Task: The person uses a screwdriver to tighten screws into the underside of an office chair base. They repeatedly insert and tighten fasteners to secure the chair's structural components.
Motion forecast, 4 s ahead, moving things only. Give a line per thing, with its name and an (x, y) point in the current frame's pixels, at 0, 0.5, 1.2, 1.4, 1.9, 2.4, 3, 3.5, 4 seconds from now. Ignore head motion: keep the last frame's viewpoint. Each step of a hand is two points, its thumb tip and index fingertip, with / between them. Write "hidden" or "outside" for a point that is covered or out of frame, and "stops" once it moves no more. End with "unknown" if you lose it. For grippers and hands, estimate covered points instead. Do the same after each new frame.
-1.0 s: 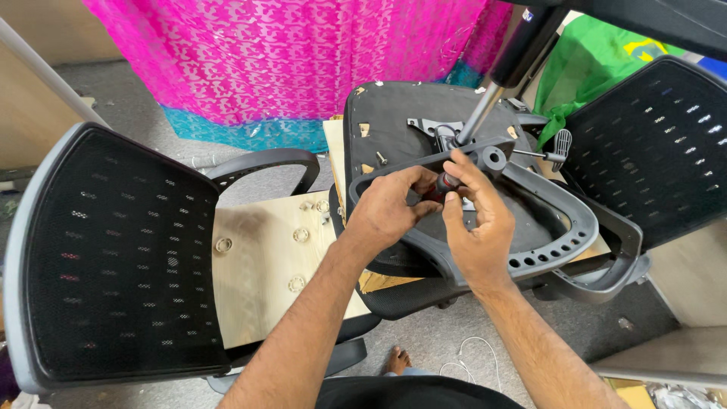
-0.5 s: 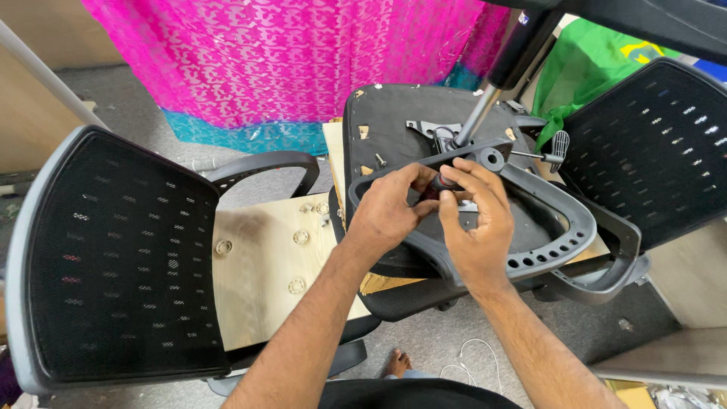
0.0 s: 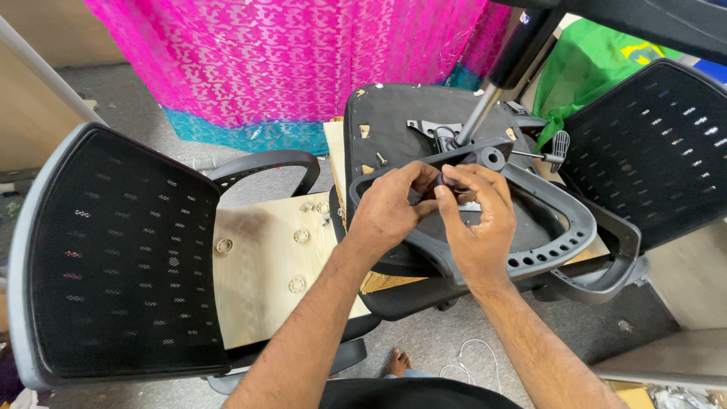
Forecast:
left hand: (443, 205)/(434, 178) (434, 209)/(432, 179) (436, 210)/(440, 178) (433, 211)/(424, 189) (439, 205)/(428, 181) (434, 201)/(429, 174) (432, 210)/(424, 189) (431, 212)/(421, 191) (434, 214)/(416, 193)
right hand: (444, 193)/(450, 171) (446, 194)/(449, 173) (442, 196)/(448, 170) (440, 197)/(445, 171) (441, 193)/(445, 176) (442, 194)/(447, 172) (431, 194)/(445, 172) (435, 192)/(443, 168) (440, 210)/(445, 178)

